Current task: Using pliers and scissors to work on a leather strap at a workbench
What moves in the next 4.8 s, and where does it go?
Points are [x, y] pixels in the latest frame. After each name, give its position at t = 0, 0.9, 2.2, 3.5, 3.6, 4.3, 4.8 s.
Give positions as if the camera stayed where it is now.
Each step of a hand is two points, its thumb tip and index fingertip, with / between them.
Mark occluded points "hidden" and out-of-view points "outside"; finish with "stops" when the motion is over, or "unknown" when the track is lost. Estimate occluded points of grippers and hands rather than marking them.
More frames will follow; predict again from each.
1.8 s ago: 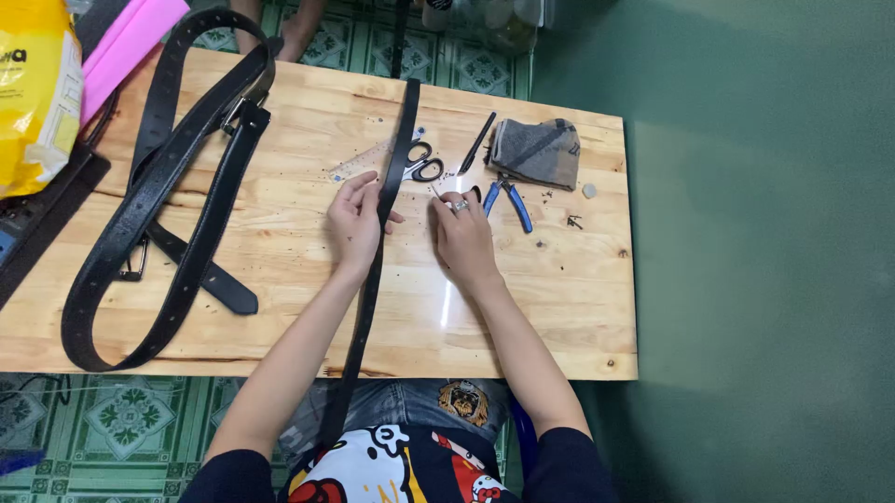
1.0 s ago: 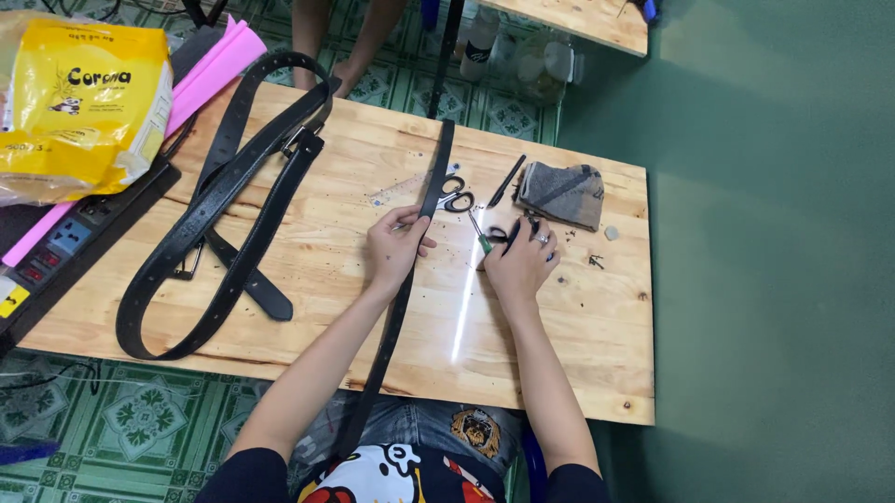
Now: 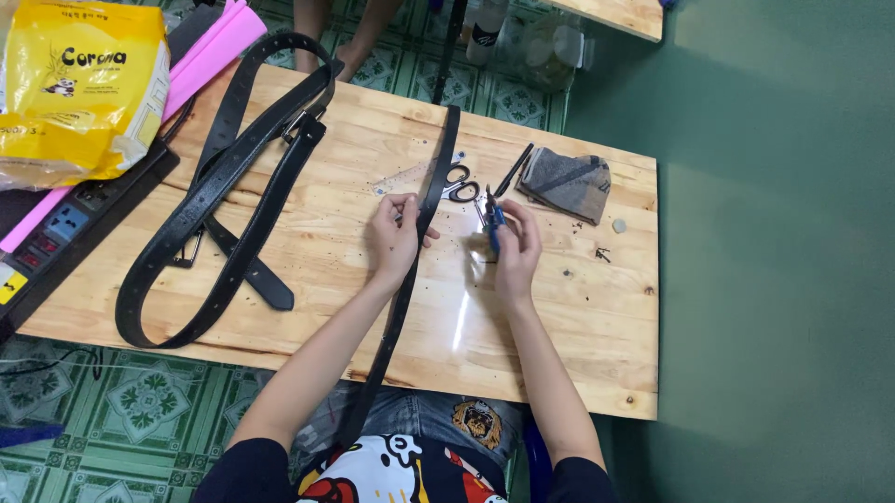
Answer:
black leather strap: [415, 251] [415, 252] [415, 262] [416, 266] stops
blue-handled pliers: [494, 224] [485, 229] [471, 235] [471, 239] [471, 240] [475, 236] [478, 235]
left hand: [408, 199]/[416, 199] [408, 207]/[410, 199] [439, 205]/[448, 196] [447, 217]/[448, 211] [443, 215]/[446, 212] [443, 222]/[433, 197] [445, 223]/[432, 196]
right hand: [502, 230]/[508, 203] [484, 229]/[479, 205] [455, 236]/[470, 210] [456, 236]/[467, 215] [458, 235]/[466, 216] [460, 232]/[478, 208] [464, 230]/[477, 211]

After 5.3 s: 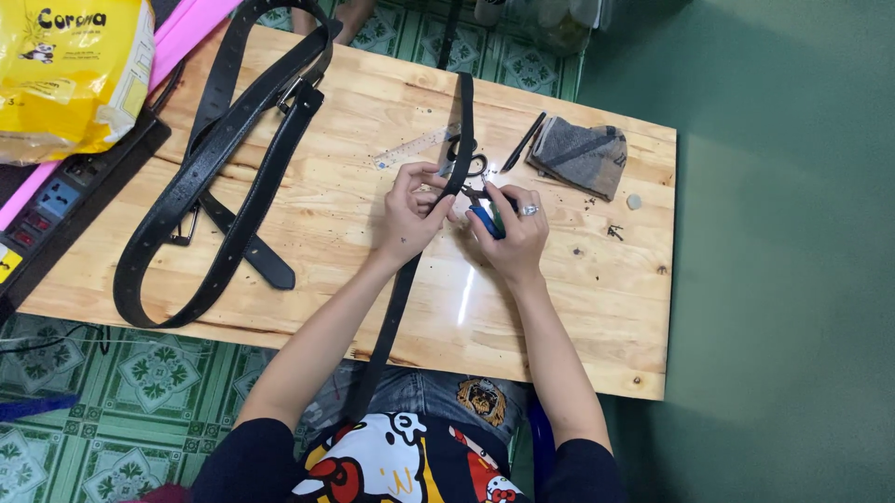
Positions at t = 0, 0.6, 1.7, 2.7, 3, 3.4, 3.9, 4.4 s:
left hand: [448, 197]/[437, 170] [440, 191]/[434, 169] [450, 191]/[452, 179] stops

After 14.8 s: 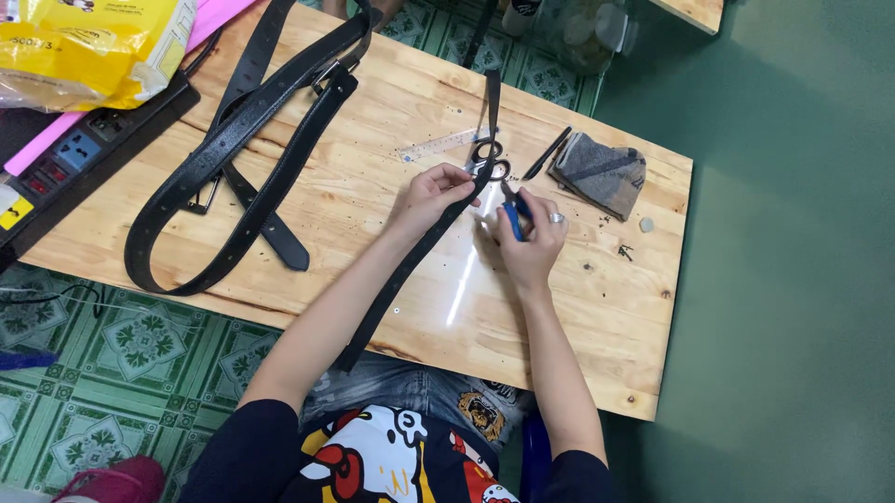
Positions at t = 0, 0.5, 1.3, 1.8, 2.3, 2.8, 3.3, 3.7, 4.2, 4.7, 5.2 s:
blue-handled pliers: [515, 211] [501, 215] [501, 214] [508, 214] [512, 211] [500, 215] [503, 217] [500, 216] [506, 214] [499, 218] [496, 216]
right hand: [497, 208]/[520, 189] [487, 212]/[504, 191] [484, 212]/[501, 190] [491, 211]/[510, 191] [496, 207]/[515, 188] [484, 213]/[502, 192] [485, 214]/[506, 189] [483, 215]/[504, 190] [489, 209]/[512, 188] [483, 213]/[503, 188] [480, 210]/[498, 189]

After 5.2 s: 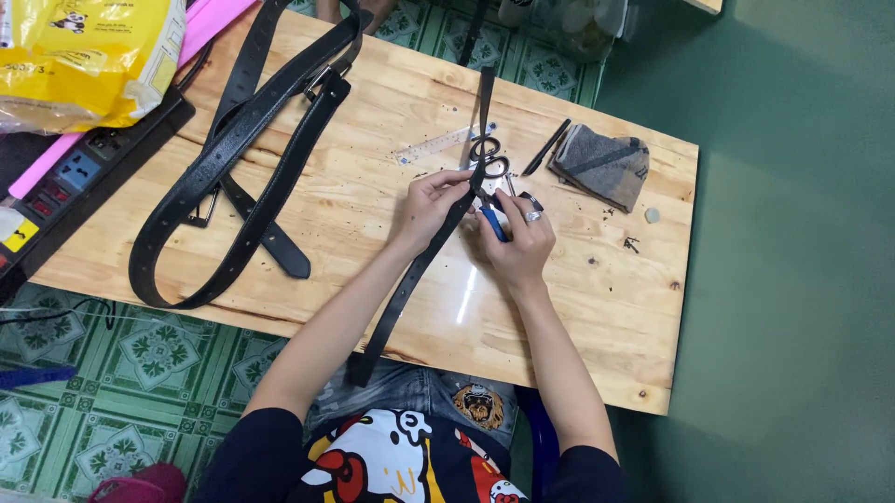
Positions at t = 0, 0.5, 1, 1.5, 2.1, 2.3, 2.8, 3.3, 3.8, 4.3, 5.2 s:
left hand: [468, 184]/[473, 171] [467, 185]/[472, 173] [464, 180]/[474, 167] [459, 188]/[472, 171] [467, 191]/[467, 167] [466, 188]/[466, 168] [465, 181]/[456, 173] [467, 186]/[457, 175] [467, 183]/[456, 178] [467, 185]/[456, 178] [459, 215]/[465, 197]
right hand: [477, 210]/[495, 188] [479, 212]/[497, 189] [474, 223]/[492, 196] [473, 226]/[486, 200] [474, 227]/[482, 201] [473, 227]/[483, 200] [472, 221]/[482, 199] [471, 225]/[483, 199] [468, 227]/[479, 203] [474, 226]/[487, 204] [484, 215]/[500, 196]

